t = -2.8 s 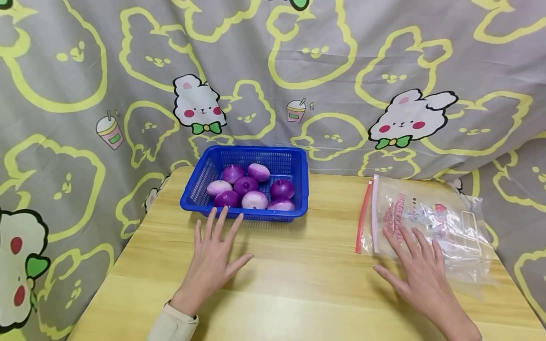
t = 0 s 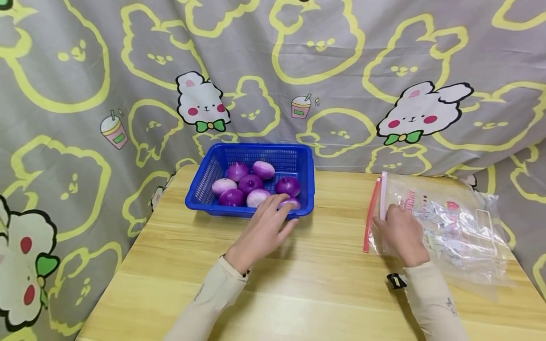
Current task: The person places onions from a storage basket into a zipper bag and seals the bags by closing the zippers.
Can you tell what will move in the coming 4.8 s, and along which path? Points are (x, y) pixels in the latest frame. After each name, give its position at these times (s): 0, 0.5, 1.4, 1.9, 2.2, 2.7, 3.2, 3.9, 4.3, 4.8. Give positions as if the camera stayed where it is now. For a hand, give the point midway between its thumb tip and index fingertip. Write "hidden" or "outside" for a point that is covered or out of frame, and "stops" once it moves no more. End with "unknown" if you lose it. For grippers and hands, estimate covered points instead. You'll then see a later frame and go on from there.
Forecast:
clear bag with pale pink zipper: (437, 224) (436, 223) (403, 216) (371, 230) (363, 232) (357, 236) (350, 230) (353, 231) (342, 247) (341, 255)
left hand: (297, 214) (306, 220) (330, 227) (332, 218) (328, 221) (322, 225) (300, 220) (307, 233) (315, 232) (325, 240)
right hand: (383, 222) (387, 227) (361, 219) (340, 242) (346, 243) (356, 232) (376, 229) (371, 238) (347, 241) (327, 240)

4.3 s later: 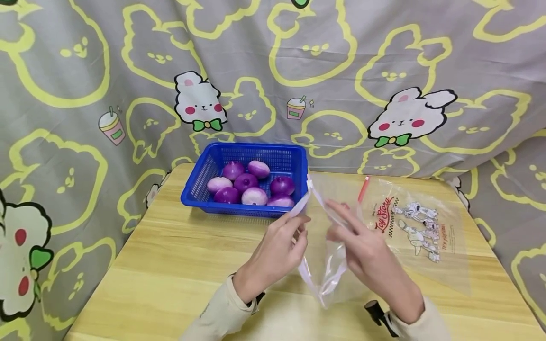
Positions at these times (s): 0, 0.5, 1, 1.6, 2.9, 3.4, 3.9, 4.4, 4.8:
clear bag with pale pink zipper: (333, 239) (331, 247) (325, 239) (326, 239) (327, 260) (332, 252) (346, 251) (360, 237) (363, 244)
left hand: (308, 227) (317, 235) (296, 235) (298, 232) (296, 252) (312, 245) (312, 238) (286, 214) (279, 205)
right hand: (337, 235) (319, 235) (361, 239) (356, 236) (348, 254) (359, 240) (379, 236) (395, 225) (393, 228)

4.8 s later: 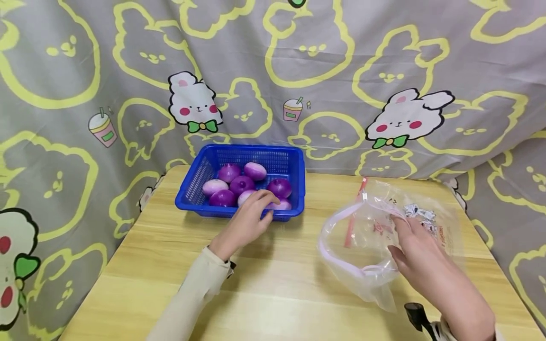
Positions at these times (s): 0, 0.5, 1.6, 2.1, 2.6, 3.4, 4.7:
clear bag with pale pink zipper: (362, 248) (362, 258) (364, 268) (364, 269) (363, 269) (362, 268) (358, 265)
purple and white onion: (282, 206) (282, 206) (285, 203) (286, 202) (287, 199) (281, 195) (287, 190)
left hand: (276, 208) (277, 199) (283, 202) (281, 197) (281, 192) (270, 187) (276, 188)
right hand: (393, 232) (388, 239) (381, 245) (381, 243) (379, 243) (377, 243) (372, 239)

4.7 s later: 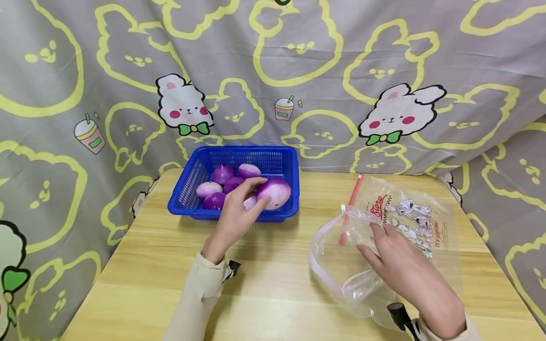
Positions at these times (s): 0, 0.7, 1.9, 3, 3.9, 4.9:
clear bag with pale pink zipper: (352, 265) (351, 261) (350, 256) (347, 257) (348, 257) (338, 250)
purple and white onion: (274, 194) (287, 203) (314, 268) (287, 284) (323, 247) (326, 246)
left hand: (268, 190) (282, 199) (324, 241) (290, 283) (317, 243) (323, 246)
right hand: (366, 238) (367, 233) (362, 230) (364, 231) (361, 232) (353, 233)

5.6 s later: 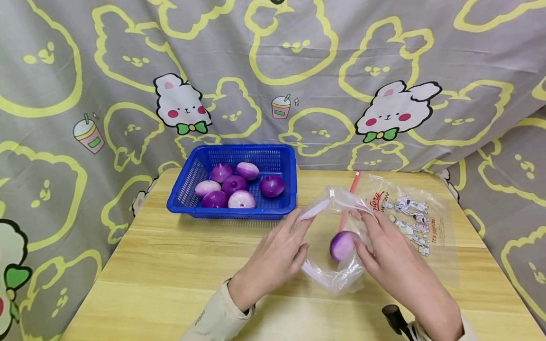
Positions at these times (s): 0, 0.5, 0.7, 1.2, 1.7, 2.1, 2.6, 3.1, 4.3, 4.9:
clear bag with pale pink zipper: (334, 242) (338, 246) (342, 243) (347, 240) (345, 242) (345, 243) (344, 244) (345, 245) (347, 248) (347, 250)
left hand: (311, 230) (315, 237) (320, 239) (308, 222) (290, 204) (276, 197) (270, 194) (273, 189) (277, 185) (278, 188)
right hand: (360, 228) (370, 231) (372, 227) (377, 224) (373, 225) (372, 224) (372, 226) (372, 226) (372, 230) (370, 231)

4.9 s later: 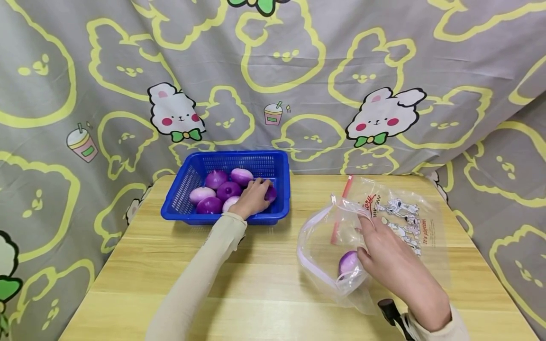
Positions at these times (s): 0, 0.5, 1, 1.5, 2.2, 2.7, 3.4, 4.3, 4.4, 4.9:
dark purple onion: (268, 192) (265, 194) (260, 193) (254, 190) (252, 192) (251, 195) (255, 198) (276, 210) (281, 215) (297, 231)
left hand: (272, 193) (269, 193) (265, 192) (258, 188) (256, 190) (254, 194) (258, 200) (280, 216) (285, 220) (302, 239)

